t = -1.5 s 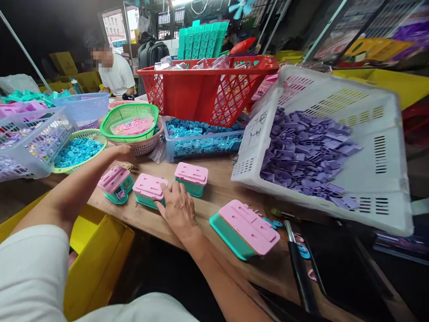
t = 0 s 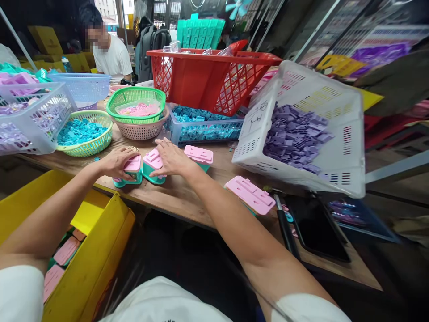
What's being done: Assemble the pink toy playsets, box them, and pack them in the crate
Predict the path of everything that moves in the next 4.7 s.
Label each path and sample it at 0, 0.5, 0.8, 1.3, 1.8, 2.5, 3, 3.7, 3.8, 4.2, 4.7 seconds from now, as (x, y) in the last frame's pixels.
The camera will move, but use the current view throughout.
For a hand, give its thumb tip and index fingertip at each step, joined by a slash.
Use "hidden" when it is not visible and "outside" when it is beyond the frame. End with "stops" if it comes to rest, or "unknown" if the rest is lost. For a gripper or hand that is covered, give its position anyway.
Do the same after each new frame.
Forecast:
pink and teal toy playset: (130, 170) (127, 169) (131, 163) (128, 163) (126, 154) stops
pink and teal toy playset: (154, 166) (157, 170) (156, 165) (167, 159) stops
pink and teal toy playset: (249, 196) (249, 196) (249, 196) (249, 196) (249, 196) (249, 196) (250, 195) (237, 185) (233, 182) (229, 183) (227, 170)
left hand: (134, 179)/(141, 155) (132, 177)/(138, 153) (136, 171)/(142, 150) (152, 162)/(158, 138) (190, 172)/(203, 147) (197, 155)/(199, 129) (195, 165)/(207, 157) (203, 177)/(216, 155) (203, 177)/(215, 155) stops
right hand: (150, 178)/(155, 151) (166, 177)/(160, 155) (161, 173)/(162, 155) (197, 168)/(201, 147) (194, 181)/(199, 163) (198, 156)/(215, 159) (241, 203)/(253, 171) (238, 204)/(230, 164) (231, 199)/(230, 164) (234, 201)/(225, 161) (223, 186)/(235, 160)

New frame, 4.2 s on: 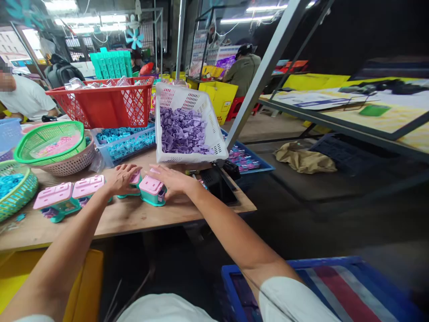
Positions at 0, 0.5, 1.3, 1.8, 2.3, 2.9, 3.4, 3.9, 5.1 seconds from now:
pink and teal toy playset: (131, 183) (131, 180) (122, 176) stops
pink and teal toy playset: (153, 190) (150, 179) (160, 175) (160, 175) (160, 175) (160, 175) (160, 175) (160, 175) (155, 179)
handful of purple plastic pieces: hidden hidden hidden hidden hidden (192, 133) (189, 156) (185, 184) (185, 181)
left hand: (138, 190)/(142, 168) (137, 190)/(139, 169) (194, 124)/(191, 132) (186, 147)/(186, 144) (187, 145)/(185, 144) (186, 134)/(186, 134) (190, 127)/(188, 127) unknown
right hand: (165, 201)/(146, 172) (153, 192)/(154, 169) (196, 132)/(191, 132) (200, 145)/(196, 142) (194, 145)/(190, 142) (189, 131)/(189, 134) unknown

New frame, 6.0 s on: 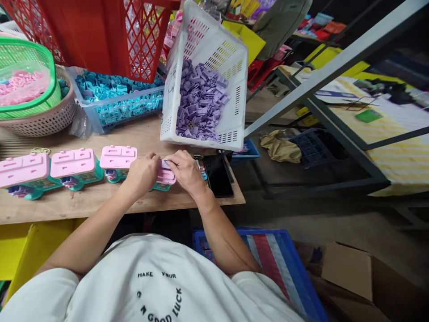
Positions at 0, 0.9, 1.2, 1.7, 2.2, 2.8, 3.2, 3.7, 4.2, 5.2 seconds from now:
small purple plastic flap: (138, 191) (138, 191) (138, 191) (138, 191) (138, 191) (131, 189) (126, 189) (101, 162) (92, 151) (89, 148)
left hand: (151, 166)/(156, 163) (130, 142)/(129, 141) (133, 147)/(129, 143) (131, 150)/(120, 142) (129, 152)/(122, 148) (122, 198)/(127, 192) (123, 194)/(120, 201) (81, 177)/(87, 173) (75, 161)/(80, 155) (77, 157)/(83, 157)
right hand: (166, 159)/(161, 162) (124, 146)/(125, 143) (127, 142)/(128, 137) (124, 147)/(123, 141) (124, 147)/(123, 149) (134, 197)/(130, 197) (129, 197)/(124, 197) (89, 174)/(82, 162) (81, 157)/(81, 158) (81, 153)/(81, 153)

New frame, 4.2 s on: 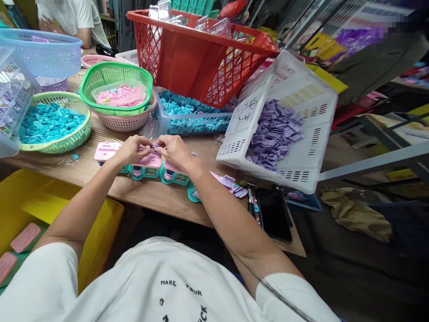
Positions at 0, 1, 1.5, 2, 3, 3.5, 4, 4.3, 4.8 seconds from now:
small purple plastic flap: (154, 147) (153, 144) (152, 144) (154, 137) (152, 149) (152, 149) (152, 149) (152, 149) hidden
small purple plastic flap: hidden hidden hidden hidden (274, 184) (297, 130) (245, 120) (152, 119) (100, 146)
left hand: (152, 151)/(153, 147) (160, 148)/(155, 150) (162, 147)/(154, 149) unknown
right hand: (156, 149)/(155, 150) (156, 146)/(155, 146) (157, 145)/(158, 147) (183, 147)/(178, 140) (280, 179)/(274, 176) unknown

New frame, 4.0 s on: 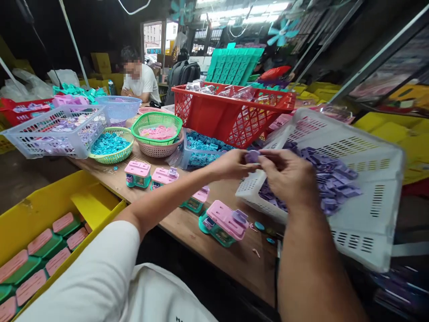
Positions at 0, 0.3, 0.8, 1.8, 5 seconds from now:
small purple plastic flap: (252, 157) (173, 145) (137, 160) (143, 157) (144, 160)
left hand: (262, 166)/(262, 168) (177, 148)/(175, 156) (135, 162)/(134, 164) (142, 159)/(141, 162) (205, 127)/(211, 123)
right hand: (256, 156)/(256, 154) (173, 149)/(168, 140) (139, 161)/(139, 162) (144, 159)/(145, 162) (211, 131)/(211, 132)

